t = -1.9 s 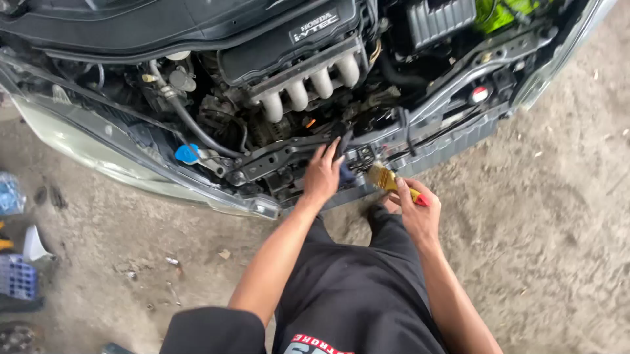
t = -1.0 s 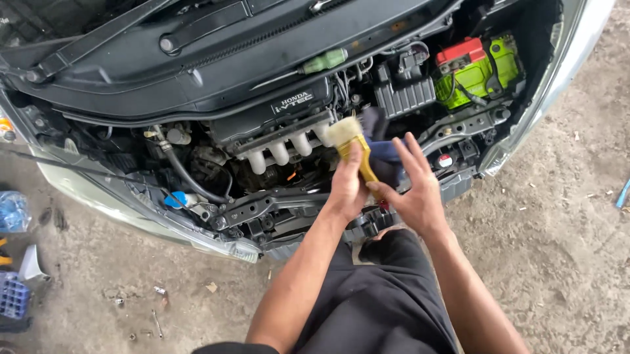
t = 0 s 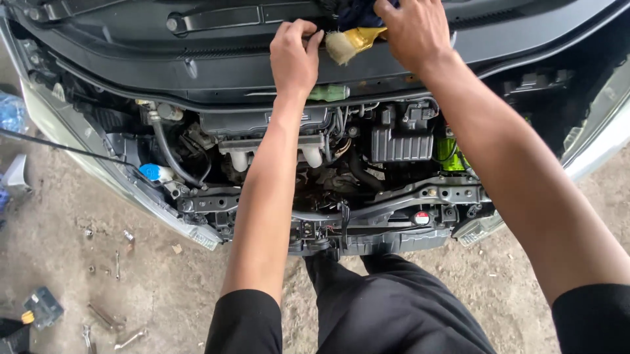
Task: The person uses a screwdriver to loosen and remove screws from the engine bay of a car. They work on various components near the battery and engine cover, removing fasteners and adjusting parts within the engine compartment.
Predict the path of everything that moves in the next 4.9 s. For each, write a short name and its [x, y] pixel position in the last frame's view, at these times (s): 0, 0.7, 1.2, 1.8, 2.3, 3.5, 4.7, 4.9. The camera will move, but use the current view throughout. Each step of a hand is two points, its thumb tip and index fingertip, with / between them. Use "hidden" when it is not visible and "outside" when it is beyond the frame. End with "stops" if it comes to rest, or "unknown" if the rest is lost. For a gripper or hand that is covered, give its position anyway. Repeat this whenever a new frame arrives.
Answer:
yellow-handled paintbrush: [366, 81] [361, 38] stops
dark blue cloth: [376, 65] [359, 14] stops
green-handled screwdriver: [313, 93] [313, 93] [302, 96] [359, 161] [348, 140] [349, 136] [351, 130] [342, 137]
left hand: [318, 32]/[315, 31] [291, 152]/[279, 134] [296, 216]/[294, 201] [342, 131]/[347, 110] [349, 119]/[355, 106] [344, 120]/[345, 113] stops

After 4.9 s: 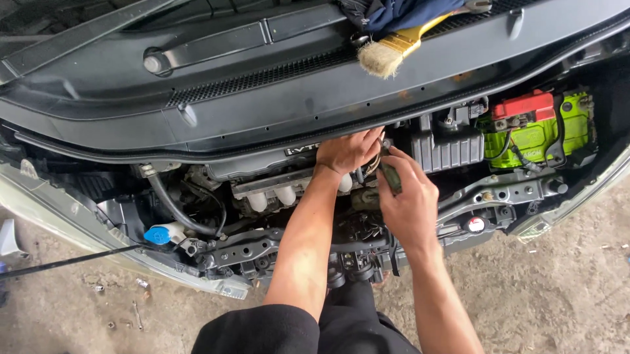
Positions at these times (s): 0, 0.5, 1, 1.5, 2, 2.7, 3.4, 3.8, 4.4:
green-handled screwdriver: [388, 169] [395, 156] [396, 160] [397, 162] [392, 163] [395, 154] [432, 184] [424, 156] [415, 149]
left hand: [377, 142]/[379, 131] [377, 139]/[380, 128] [379, 139]/[382, 130] [376, 143]/[382, 131] [375, 140]/[383, 126] [376, 138]/[383, 126] [392, 140]/[402, 124] [398, 127]/[404, 118] [393, 123]/[397, 116]
right hand: [378, 173]/[387, 156] [382, 165]/[396, 150] [387, 165]/[393, 154] [384, 169]/[389, 153] [380, 168]/[384, 150] [388, 161]/[395, 150] [438, 199]/[441, 181] [411, 175]/[431, 149] [405, 163]/[426, 144]

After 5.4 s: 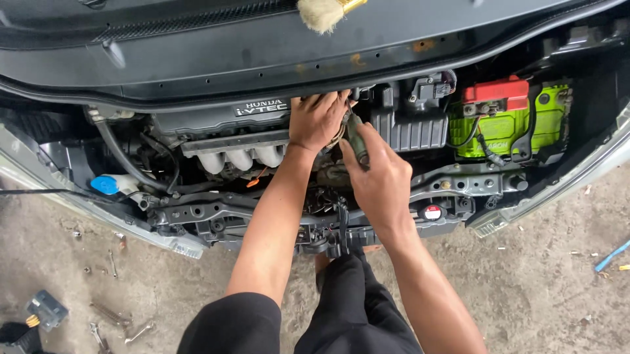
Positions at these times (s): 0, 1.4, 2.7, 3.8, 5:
green-handled screwdriver: [352, 128] [358, 133] [359, 129] [368, 123] [366, 122]
right hand: [339, 142]/[352, 127] [345, 145]/[360, 126] [347, 146]/[357, 130] [358, 143]/[375, 125] [364, 149]/[368, 118]

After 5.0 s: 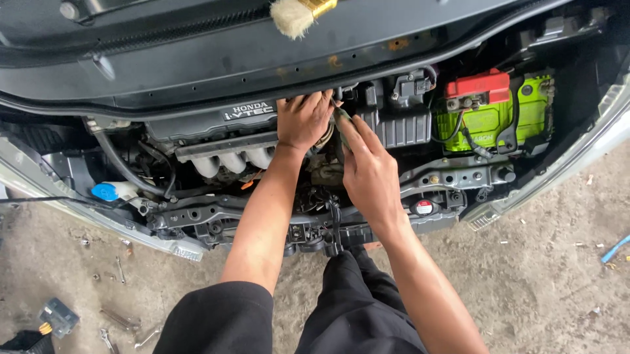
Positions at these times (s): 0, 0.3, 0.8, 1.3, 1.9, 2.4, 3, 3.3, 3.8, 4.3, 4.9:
green-handled screwdriver: [343, 120] [343, 126] [347, 122] [342, 125] [340, 122] [342, 119] [337, 118] [338, 120] [343, 117] [393, 134] [360, 126]
left hand: [332, 105]/[329, 93] [332, 106]/[329, 94] [332, 106]/[330, 94] [334, 108]/[331, 93] [331, 109]/[329, 94] [331, 112]/[331, 95] [333, 109]/[332, 92] [334, 110]/[332, 92] [332, 112]/[330, 96] [367, 114]/[359, 96] [347, 108]/[349, 93]
right hand: [342, 146]/[344, 116] [337, 146]/[350, 111] [332, 137]/[355, 121] [335, 143]/[349, 110] [331, 133]/[348, 112] [336, 133]/[348, 121] [327, 134]/[345, 107] [329, 141]/[347, 107] [337, 128]/[355, 119] [393, 151]/[399, 128] [353, 151]/[374, 121]

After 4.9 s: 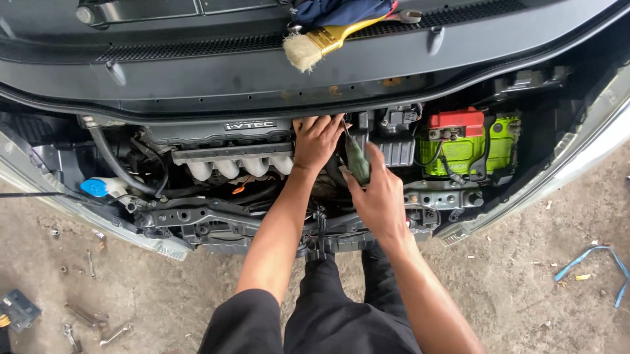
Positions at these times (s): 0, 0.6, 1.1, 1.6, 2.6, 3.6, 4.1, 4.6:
green-handled screwdriver: [353, 150] [348, 149] [353, 144] [347, 147] [386, 168] [378, 146] [375, 146] [376, 151]
left hand: [340, 127]/[343, 114] [342, 127]/[341, 113] [343, 127]/[343, 114] [344, 125]/[345, 112] [381, 141]/[378, 119] [377, 121]/[364, 109] stops
right hand: [346, 172]/[366, 147] [347, 166]/[355, 152] [346, 159]/[365, 140] [340, 161]/[351, 143] [386, 178]/[391, 162] [376, 158]/[389, 145] [379, 155]/[386, 155] [370, 168]/[390, 145]

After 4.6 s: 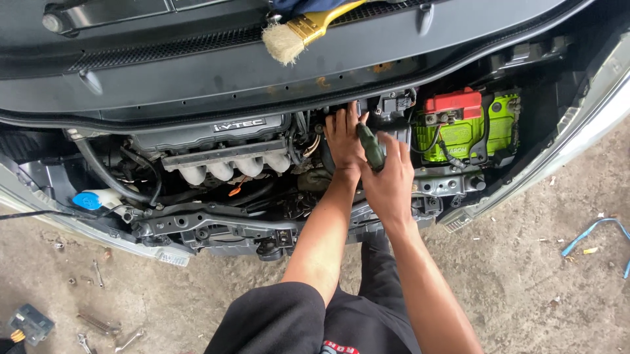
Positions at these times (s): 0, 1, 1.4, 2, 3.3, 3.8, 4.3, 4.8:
green-handled screwdriver: [367, 141] [367, 137] [367, 134] [365, 138] [323, 142] [282, 129] [287, 129] [276, 134]
left hand: [366, 111]/[351, 97] [364, 111]/[350, 99] [364, 113]/[352, 100] [364, 110]/[352, 97] [330, 137]/[329, 124] [310, 124]/[311, 130] [312, 124]/[307, 133] [307, 127]/[307, 132]
right hand: [362, 160]/[381, 134] [365, 151]/[383, 143] [369, 147]/[383, 142] [359, 151]/[372, 133] [317, 150]/[321, 133] [268, 107]/[269, 93] [276, 118]/[271, 100] [277, 125]/[260, 108]

